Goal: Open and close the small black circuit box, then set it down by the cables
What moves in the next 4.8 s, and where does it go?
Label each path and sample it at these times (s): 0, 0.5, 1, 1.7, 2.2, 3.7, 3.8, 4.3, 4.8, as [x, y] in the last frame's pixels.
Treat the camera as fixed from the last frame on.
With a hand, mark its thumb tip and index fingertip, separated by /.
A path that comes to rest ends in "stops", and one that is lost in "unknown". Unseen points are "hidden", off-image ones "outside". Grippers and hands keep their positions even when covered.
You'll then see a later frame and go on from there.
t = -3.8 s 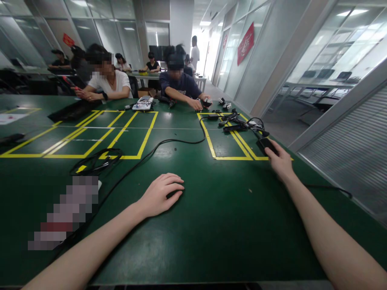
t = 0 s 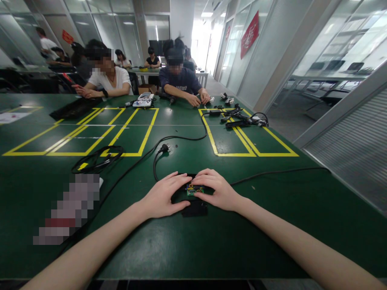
black circuit box base: [194, 209] [194, 209] [193, 201] stops
left hand: [188, 202]/[193, 181] [182, 191]/[183, 193] [180, 186]/[181, 188] [179, 185]/[179, 188] [176, 185]/[182, 181] [179, 184]/[181, 186] [179, 185]/[181, 188] [178, 195]/[180, 197] [179, 204]/[181, 200]
right hand: [194, 193]/[189, 187] [196, 195]/[189, 185] [195, 191]/[190, 183] [194, 191]/[189, 183] [198, 209]/[199, 199] [206, 186]/[207, 186] [206, 187]/[208, 189] [205, 195]/[207, 195] [205, 197]/[207, 198]

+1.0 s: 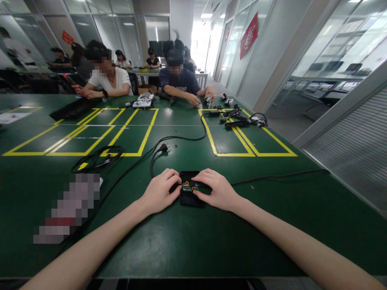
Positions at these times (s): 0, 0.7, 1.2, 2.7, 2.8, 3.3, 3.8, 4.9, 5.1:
green circuit board with black power cord: [190, 187] [189, 188] [188, 186] [190, 185] [190, 188] [190, 195] [190, 196] [189, 191] [189, 191]
left hand: [179, 186]/[181, 187] [178, 185]/[178, 188] [176, 185]/[182, 181] [179, 183]/[181, 186] [178, 185]/[181, 187] [178, 195]/[180, 197] [179, 203]/[180, 200] [175, 191]/[175, 195] [176, 191]/[175, 195]
right hand: [194, 190]/[190, 183] [193, 191]/[188, 182] [197, 208]/[198, 198] [205, 185]/[207, 186] [205, 187]/[207, 188] [204, 194]/[206, 195] [204, 196]/[206, 197] [204, 192]/[201, 193] [204, 191]/[202, 194]

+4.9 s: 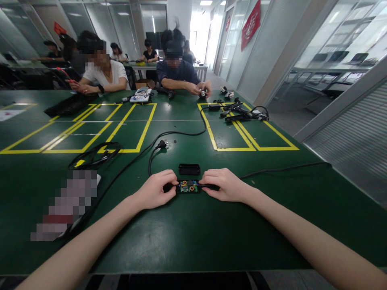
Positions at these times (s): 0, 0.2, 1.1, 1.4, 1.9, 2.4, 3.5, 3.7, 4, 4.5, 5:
black circuit box lid: [189, 169] [189, 169] [188, 171] [189, 172] [189, 173] [189, 175] [189, 184] [190, 187] [184, 187] [189, 182] [189, 183]
left hand: [174, 187]/[174, 191] [175, 187]/[174, 191] [184, 197]/[183, 174] [182, 194]/[185, 174] [181, 194]/[184, 174] [182, 194]/[182, 173] [187, 190]/[185, 186] [187, 193]/[185, 188] [189, 192]/[189, 184] [188, 190]/[188, 180] [189, 191]/[185, 183]
right hand: [203, 187]/[201, 188] [203, 187]/[202, 189] [197, 175]/[196, 171] [198, 176]/[194, 168] [199, 176]/[195, 170] [200, 171]/[195, 168] [194, 190]/[192, 183] [193, 193]/[191, 185] [197, 194]/[189, 190] [195, 191]/[191, 180] [194, 190]/[190, 179]

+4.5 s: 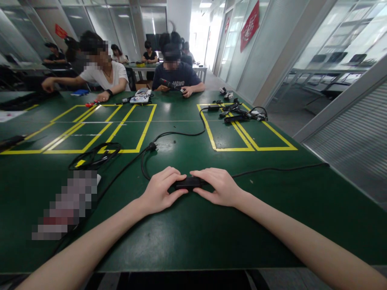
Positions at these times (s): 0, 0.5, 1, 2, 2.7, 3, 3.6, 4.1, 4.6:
black circuit box base: [188, 185] [188, 186] [188, 191] [189, 188] [189, 188] [191, 191] [207, 158] [274, 131] [257, 146]
black circuit box lid: [188, 181] [188, 182] [189, 187] [189, 184] [190, 185] [193, 188] [208, 155] [276, 128] [259, 143]
left hand: [187, 189]/[187, 180] [188, 190]/[184, 183] [180, 193]/[185, 185] [185, 191]/[188, 177] [187, 193]/[189, 178] [188, 195]/[189, 183] [180, 181]/[189, 168] [179, 184]/[185, 170] [179, 187]/[184, 176]
right hand: [194, 190]/[190, 180] [193, 189]/[189, 179] [190, 192]/[195, 187] [196, 193]/[186, 180] [195, 191]/[187, 180] [195, 201]/[189, 186] [217, 158]/[216, 159] [272, 133]/[280, 131] [256, 148]/[258, 144]

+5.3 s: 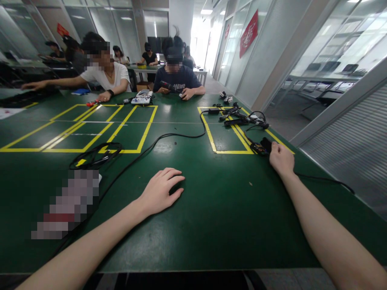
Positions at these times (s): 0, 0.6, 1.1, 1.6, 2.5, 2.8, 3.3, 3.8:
black circuit box base: [259, 151] [265, 151] [262, 150] [259, 150] [188, 204] [195, 207] stops
black circuit box lid: [265, 146] [273, 147] hidden hidden [189, 185] [191, 180] [189, 176] [188, 172]
green circuit board with black power cord: [258, 148] [264, 148] [265, 146] [266, 148] [188, 199] [192, 190] stops
left hand: [181, 189]/[185, 182] [182, 189]/[184, 185] [183, 189]/[185, 186] [183, 190]/[185, 188] [191, 207]/[190, 192] [187, 201]/[192, 179] stops

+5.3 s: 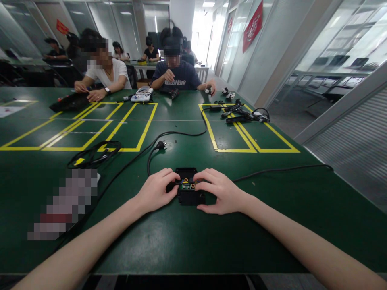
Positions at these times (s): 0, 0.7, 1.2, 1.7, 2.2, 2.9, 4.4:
black circuit box base: [192, 198] [192, 198] [192, 198] [191, 191] [190, 189] stops
left hand: [176, 185]/[179, 184] [177, 177]/[179, 177] [176, 183]/[179, 184] [176, 186]/[178, 188] [176, 185]/[178, 187] [178, 183]/[180, 188] [175, 178]/[180, 170]
right hand: [197, 204]/[196, 193] [201, 180]/[200, 177] [206, 184]/[205, 185] [204, 187]/[205, 188] [203, 185]/[201, 185] [201, 179]/[202, 185] [201, 172]/[193, 166]

